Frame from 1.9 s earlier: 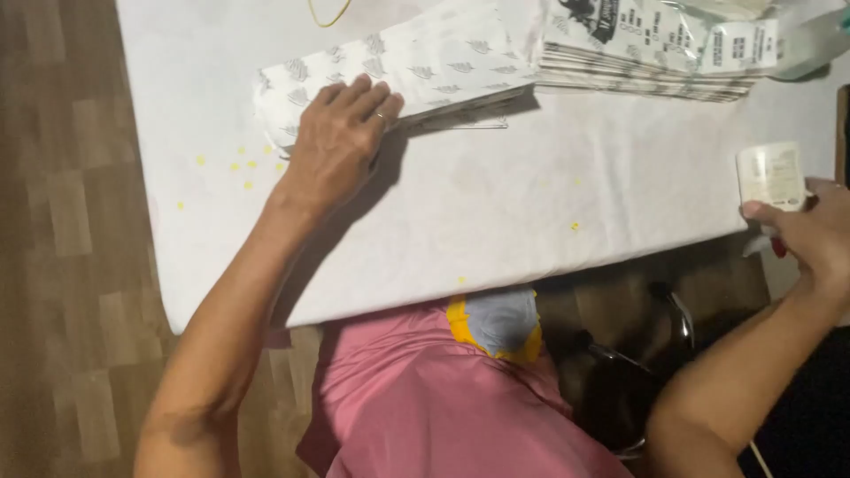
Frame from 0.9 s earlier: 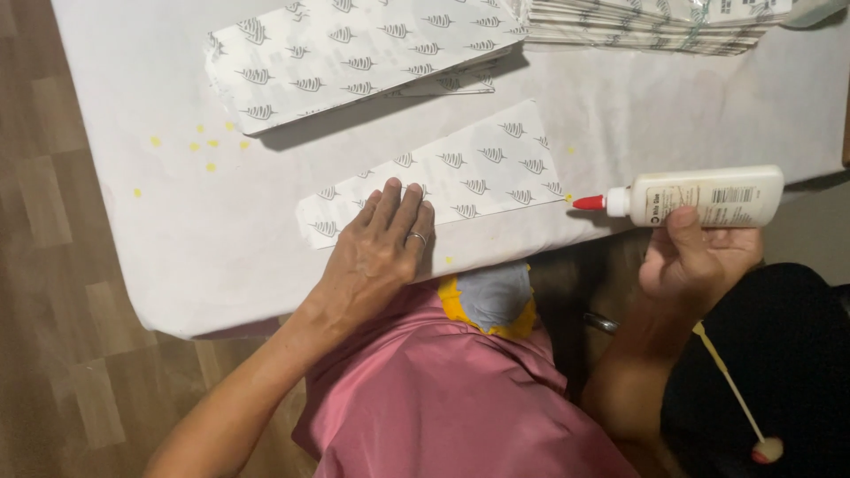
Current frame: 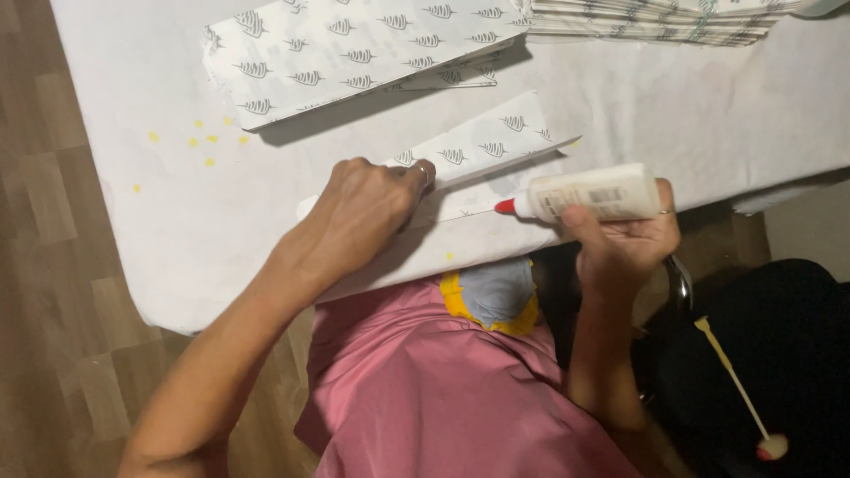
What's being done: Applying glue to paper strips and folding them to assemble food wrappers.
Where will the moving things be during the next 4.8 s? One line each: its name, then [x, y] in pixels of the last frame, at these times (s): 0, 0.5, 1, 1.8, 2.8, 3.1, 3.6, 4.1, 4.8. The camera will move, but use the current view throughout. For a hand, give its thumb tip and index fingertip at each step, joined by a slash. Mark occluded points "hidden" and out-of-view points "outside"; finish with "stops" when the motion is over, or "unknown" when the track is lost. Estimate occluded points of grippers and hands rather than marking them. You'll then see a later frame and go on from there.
white glue bottle with red tip: [584, 197] [679, 188] [556, 194] [429, 209] [564, 232] [636, 192] [641, 194] [644, 191] [684, 178]
printed paper shawarma wrapper: [445, 170] [447, 174] [448, 170] [441, 165] [439, 171] [419, 211] [149, 174] stops
printed paper shawarma wrapper: [365, 45] [365, 45] [365, 45] [365, 45] [365, 45] [365, 45] [365, 45] [360, 40] [430, 158]
left hand: [400, 196]/[419, 176] [416, 181]/[400, 180] [418, 154]/[392, 170] [416, 162]/[390, 169] [411, 276]/[392, 207] [356, 279]/[363, 268] [142, 245]/[132, 233] [320, 103]/[326, 74] [382, 209]/[384, 217]
right hand: [566, 211]/[618, 194] [666, 192]/[725, 175] [551, 204]/[586, 189] [431, 223]/[453, 190] [589, 235]/[557, 187] [664, 188]/[644, 158] [670, 188]/[646, 157] [677, 189]/[642, 155] [700, 184]/[729, 150]

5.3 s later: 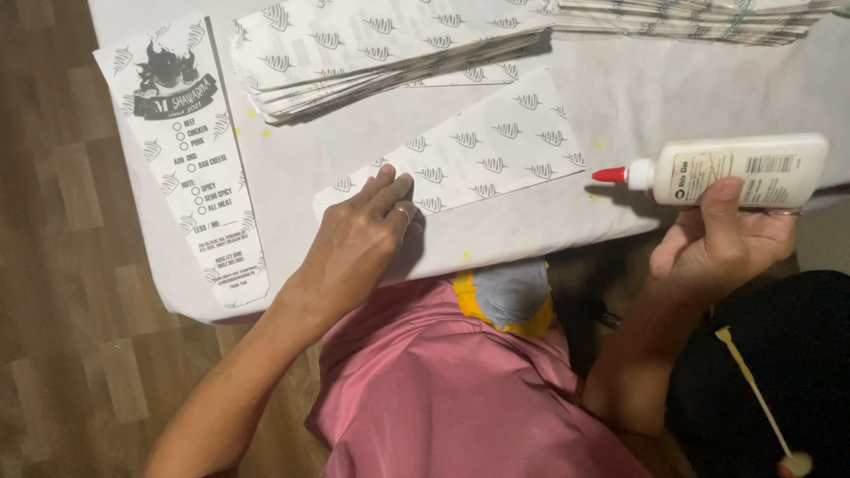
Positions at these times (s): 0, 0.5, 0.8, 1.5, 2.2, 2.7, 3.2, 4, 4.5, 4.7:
white glue bottle with red tip: [728, 171] [642, 171] [643, 160] [558, 171] [584, 138] [672, 141] stops
printed paper shawarma wrapper: [454, 155] [449, 153] [449, 156] [442, 153] [430, 164] [445, 161] [442, 159] [437, 168] [439, 167] [452, 166]
left hand: [397, 211]/[400, 213] [408, 200]/[393, 208] [404, 184]/[386, 189] [383, 155]/[368, 168] [396, 206]/[394, 192] [403, 218]/[410, 210] [406, 218]/[413, 211] [387, 261]/[388, 229] [405, 220]/[385, 222] [516, 241]/[450, 137]
right hand: [721, 176]/[775, 157] [633, 180]/[669, 172] [637, 163]/[671, 160] [553, 180]/[583, 161] [563, 160]/[585, 145] [544, 176]/[548, 172] [533, 172]/[533, 179] [499, 181]/[506, 156] [507, 178]/[525, 83] [504, 187]/[527, 81]

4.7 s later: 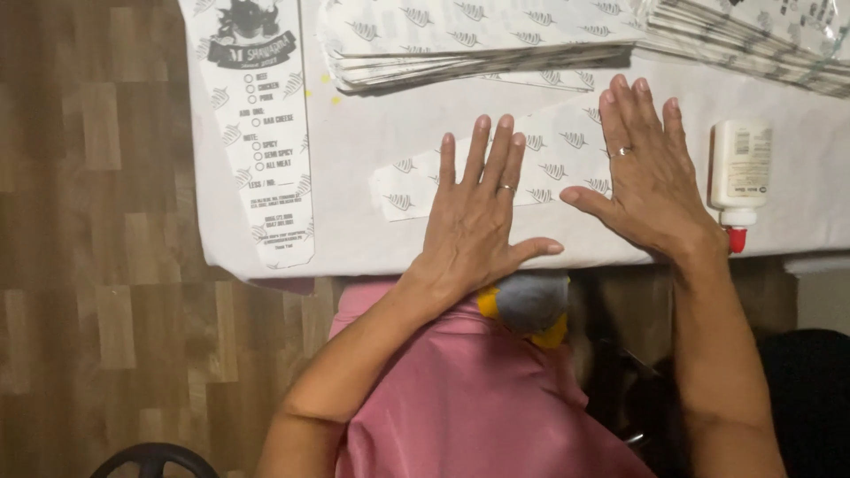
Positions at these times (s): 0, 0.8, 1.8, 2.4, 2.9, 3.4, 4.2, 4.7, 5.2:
white glue bottle with red tip: [740, 174] [740, 174] [775, 159] [646, 184] [779, 191] [711, 179] [759, 178] [577, 180] [530, 172]
printed paper shawarma wrapper: [518, 162] [274, 132] [248, 113] stops
printed paper shawarma wrapper: [478, 23] [468, 10] [535, 142] [530, 146] [530, 147] [531, 141] [530, 138] [517, 139] [512, 134]
left hand: [566, 247]/[521, 133] [285, 175]/[285, 159] [471, 184]/[477, 166] [466, 158]/[449, 158] [459, 137]/[447, 147] [452, 129]/[440, 144] [464, 141]/[442, 153] [450, 123]/[437, 140] [457, 134]/[447, 142]
right hand: [563, 192]/[607, 90] [507, 66]/[508, 5] [759, 167]/[797, 159] [616, 192]/[669, 173] [747, 184]/[817, 176] [679, 179]/[761, 157] [733, 173]/[788, 166] [554, 189]/[599, 161] [497, 202]/[537, 164]

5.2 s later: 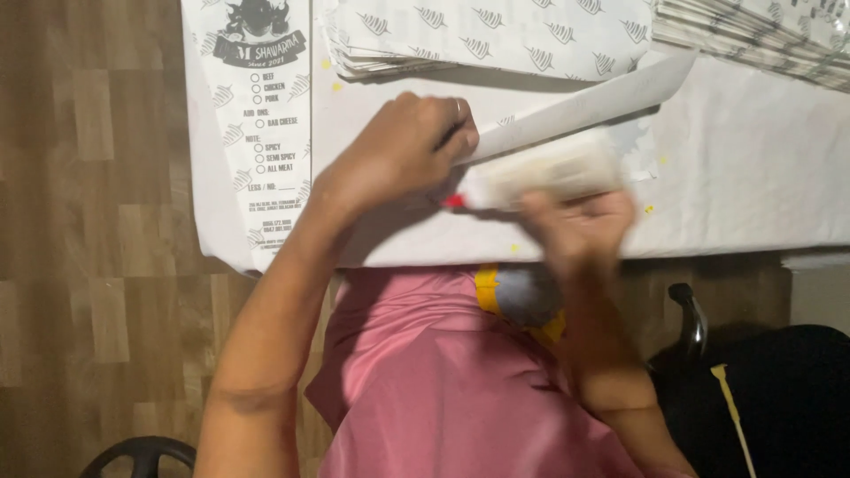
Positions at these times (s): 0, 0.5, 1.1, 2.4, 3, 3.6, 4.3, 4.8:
white glue bottle with red tip: [541, 174] [750, 161] stops
printed paper shawarma wrapper: [525, 133] [535, 147] [529, 198] [525, 185] [525, 180] [539, 275] [500, 176] [490, 177]
left hand: [469, 136]/[458, 145] [505, 212]/[507, 160] [508, 261]/[514, 190] [505, 274]/[541, 194] [501, 267]/[503, 184] [513, 279]/[499, 280] [450, 178]/[438, 171] [426, 176]/[417, 163]
right hand: [507, 207]/[545, 169] [754, 181]/[758, 152] [640, 193]/[654, 146] [580, 158]/[594, 92] [507, 284]/[544, 179] [612, 264]/[607, 267] outside outside

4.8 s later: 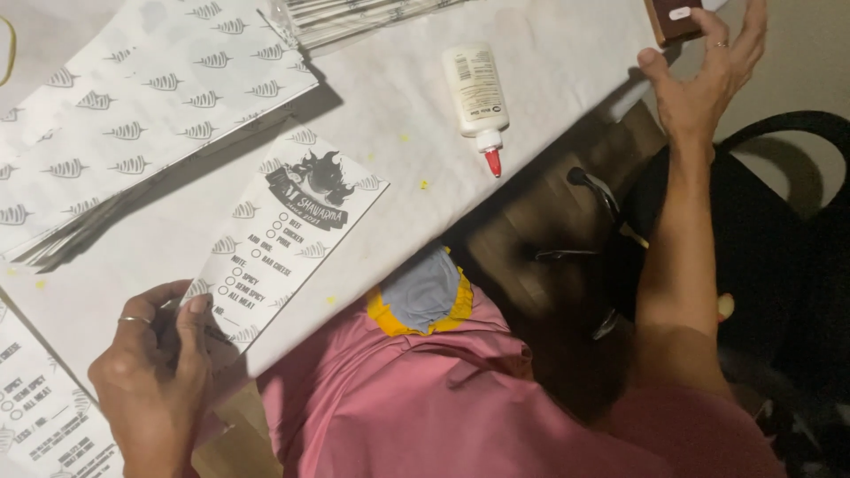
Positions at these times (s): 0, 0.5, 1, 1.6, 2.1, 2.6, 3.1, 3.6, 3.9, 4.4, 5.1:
white glue bottle with red tip: [477, 98] [477, 98] [477, 98] [477, 98] [477, 98] [477, 98] [481, 86] [427, 158] [389, 181] [469, 129] [291, 263]
printed paper shawarma wrapper: [275, 247] [267, 247] [295, 263] [298, 271] outside outside stops
printed paper shawarma wrapper: [146, 119] [146, 119] [146, 119] [146, 119] [119, 116] [253, 244] [272, 223] [274, 221] [273, 222] [275, 226] [258, 219]
left hand: [193, 300]/[179, 292] [197, 301]/[183, 295] [213, 296]/[222, 308] [192, 329]/[197, 354] outside [144, 364]/[97, 358] [250, 311]/[226, 288] [215, 305]/[203, 310] [187, 299]/[191, 314] [185, 296]/[194, 297] [156, 278]/[165, 299]
right hand: [639, 54]/[690, 12] [637, 41]/[676, 14] [377, 215]/[365, 155] [337, 198]/[330, 143] [189, 169]/[114, 132] [302, 255]/[286, 256] [464, 119]/[484, 79] [418, 185]/[435, 145] [378, 200]/[384, 169] [458, 142]/[484, 112] [284, 283]/[305, 247]

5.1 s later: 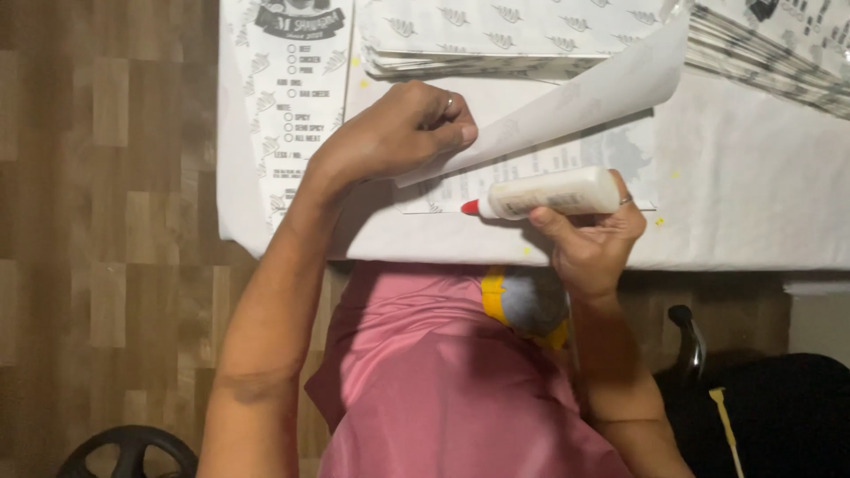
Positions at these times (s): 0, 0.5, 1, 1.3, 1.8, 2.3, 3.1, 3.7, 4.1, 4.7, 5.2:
white glue bottle with red tip: [549, 195] [627, 171] [773, 169] [773, 169] [773, 169] [773, 169] [773, 169] [773, 169] [773, 169] [751, 258] [685, 243]
printed paper shawarma wrapper: [531, 146] [529, 153] [544, 155] [540, 156] [536, 152] [533, 159] [534, 159] [541, 226] [283, 121] [328, 152] [328, 152]
printed paper shawarma wrapper: [511, 24] [511, 24] [511, 24] [511, 24] [511, 24] [511, 24] [511, 24] [523, 5] [544, 170] [547, 208] [552, 205]
left hand: [470, 130]/[455, 149] [485, 170]/[468, 197] [490, 200]/[481, 198] [485, 205]/[485, 204] [487, 202]/[487, 197] [506, 232]/[508, 202] [541, 239]/[469, 139] [481, 251]/[526, 213] [273, 145]/[228, 100] [494, 238]/[494, 224] [490, 210]/[477, 211]
right hand: [532, 205]/[568, 192] [631, 179]/[639, 215] [675, 195]/[677, 193] [632, 199]/[627, 202] [624, 197]/[622, 199] [557, 197]/[579, 188] [596, 196]/[629, 99] [569, 54]/[574, 5] [602, 189]/[579, 170] [730, 259]/[759, 252] [660, 263]/[718, 247]

